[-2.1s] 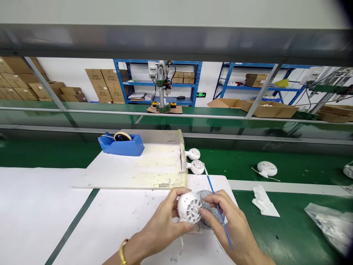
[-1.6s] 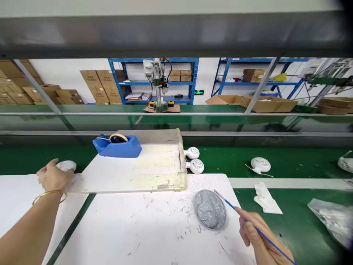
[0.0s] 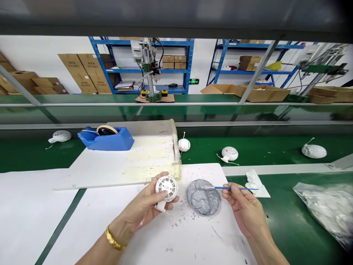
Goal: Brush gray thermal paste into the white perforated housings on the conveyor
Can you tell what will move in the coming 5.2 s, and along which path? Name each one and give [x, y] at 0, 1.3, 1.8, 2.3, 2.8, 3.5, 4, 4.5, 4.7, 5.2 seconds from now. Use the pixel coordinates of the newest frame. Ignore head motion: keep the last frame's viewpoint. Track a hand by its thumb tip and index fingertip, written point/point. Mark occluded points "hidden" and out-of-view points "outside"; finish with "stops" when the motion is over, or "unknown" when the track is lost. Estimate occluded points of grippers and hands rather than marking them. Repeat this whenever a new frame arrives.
blue paint brush: [229, 188] [243, 196] [243, 198] [226, 210] [233, 219] [222, 199] [244, 199] [249, 200] [246, 200] [250, 202]
white perforated housing: [167, 188] [174, 202] [173, 204] [175, 206] [172, 207] [162, 208] [124, 185] [87, 156] [71, 143] [71, 143]
white perforated housing: [184, 145] [184, 145] [184, 145] [184, 145] [184, 145] [184, 145] [184, 145] [184, 145] [184, 145] [190, 140]
left hand: [169, 190]/[168, 173] [175, 189]/[179, 189] [181, 199]/[178, 190] [188, 213]/[184, 188] [188, 213]/[183, 188] [176, 198]/[175, 183] [134, 175]/[130, 168] [91, 143]/[90, 134] [163, 148]/[172, 138] [188, 145]/[194, 136]
right hand: [233, 184]/[230, 185] [241, 191]/[240, 193] [242, 192]/[240, 195] [225, 205]/[222, 207] [219, 213]/[218, 214] [224, 193]/[222, 196] [247, 194]/[246, 196] [251, 195]/[249, 196] [248, 194]/[245, 195] [242, 196]/[241, 198]

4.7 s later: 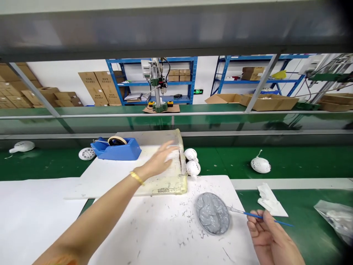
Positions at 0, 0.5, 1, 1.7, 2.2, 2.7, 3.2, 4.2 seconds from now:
blue paint brush: [259, 216] [264, 219] [251, 214] [254, 218] [257, 216] [260, 215] [272, 211] [256, 234]
white perforated housing: [190, 155] [196, 150] [173, 180] [179, 215] [181, 215] [183, 215] [193, 213] [197, 218]
left hand: [169, 158]/[179, 148] [194, 155]/[200, 146] [176, 180]/[175, 167] [176, 206]/[182, 196] [184, 216]/[183, 201] [183, 203]/[181, 205] [193, 197]/[195, 199] [199, 201]/[201, 206]
right hand: [261, 209]/[257, 210] [254, 212]/[254, 214] [247, 209]/[244, 210] [251, 212]/[251, 215] [254, 209]/[254, 214] [260, 206]/[257, 212] [274, 202]/[270, 209] [236, 227]/[234, 227]

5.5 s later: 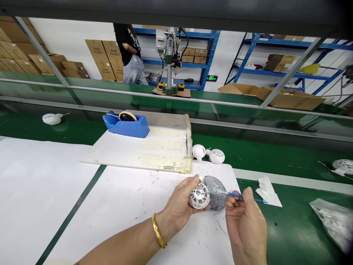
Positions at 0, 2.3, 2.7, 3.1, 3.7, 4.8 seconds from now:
blue paint brush: [238, 196] [259, 205] [262, 209] [253, 203] [244, 198] [255, 201]
white perforated housing: [199, 195] [81, 138] [64, 127] stops
white perforated housing: [217, 156] [217, 156] [217, 156] [219, 156] [190, 146] [185, 188]
left hand: [198, 176]/[201, 185] [93, 138]/[83, 131] [187, 148]/[193, 140] [216, 161]/[228, 162] [195, 146]/[195, 134] [191, 178]/[192, 182]
right hand: [246, 187]/[239, 194] [256, 199]/[254, 202] [253, 202]/[251, 203] [246, 196]/[244, 198] [245, 192]/[244, 196] [255, 194]/[252, 199]

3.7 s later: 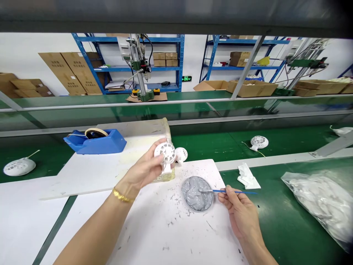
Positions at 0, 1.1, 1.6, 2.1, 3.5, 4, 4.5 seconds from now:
blue paint brush: [227, 192] [236, 193] [238, 194] [221, 204] [224, 215] [212, 210] [208, 205]
white perforated housing: [165, 155] [167, 201] [173, 202] [175, 204] [179, 195] [185, 192] [184, 199]
left hand: [167, 154]/[167, 141] [170, 188]/[173, 191] [181, 211]/[177, 191] [186, 217]/[181, 191] [188, 205]/[179, 180] [192, 198]/[183, 180] [198, 212]/[186, 181]
right hand: [226, 187]/[227, 189] [235, 187]/[234, 191] [233, 187]/[232, 192] [215, 199]/[216, 203] [216, 209]/[214, 203] [197, 200]/[202, 196] [201, 200]/[193, 197]

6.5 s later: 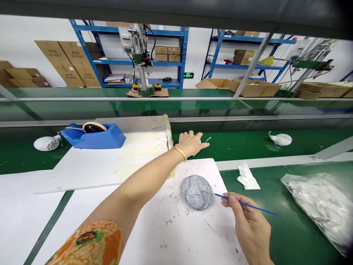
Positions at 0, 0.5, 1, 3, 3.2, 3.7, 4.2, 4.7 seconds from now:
blue paint brush: [243, 203] [236, 201] [230, 193] [232, 193] [232, 190] [235, 193] [219, 201] [214, 203]
white perforated housing: [205, 151] [202, 151] [199, 150] [124, 184] [135, 178] [142, 200] [155, 212] [153, 212]
left hand: [210, 143]/[202, 136] [191, 157]/[201, 143] [192, 157]/[205, 149] [130, 176]/[131, 166] [133, 176]/[133, 164] [151, 182]/[156, 177] [179, 216]/[174, 183] [180, 219]/[175, 184]
right hand: [232, 199]/[229, 197] [227, 199]/[222, 197] [229, 189]/[225, 189] [231, 191]/[232, 190] [232, 188]/[229, 187] [236, 190]/[235, 191] [214, 197]/[213, 197] [203, 200]/[205, 199]

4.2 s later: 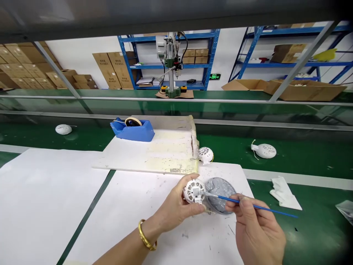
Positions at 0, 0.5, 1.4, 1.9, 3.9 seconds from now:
blue paint brush: [249, 205] [243, 205] [267, 217] [229, 208] [270, 210]
white perforated housing: [195, 192] [192, 193] [186, 192] [206, 190] [94, 138]
left hand: [207, 207]/[200, 178] [207, 210]/[201, 179] [205, 212]/[193, 172] [210, 200]/[208, 171] [107, 135]/[103, 131]
right hand: [244, 198]/[242, 199] [232, 199]/[232, 199] [284, 230]/[265, 215] [214, 203]/[222, 199] [273, 212]/[263, 202]

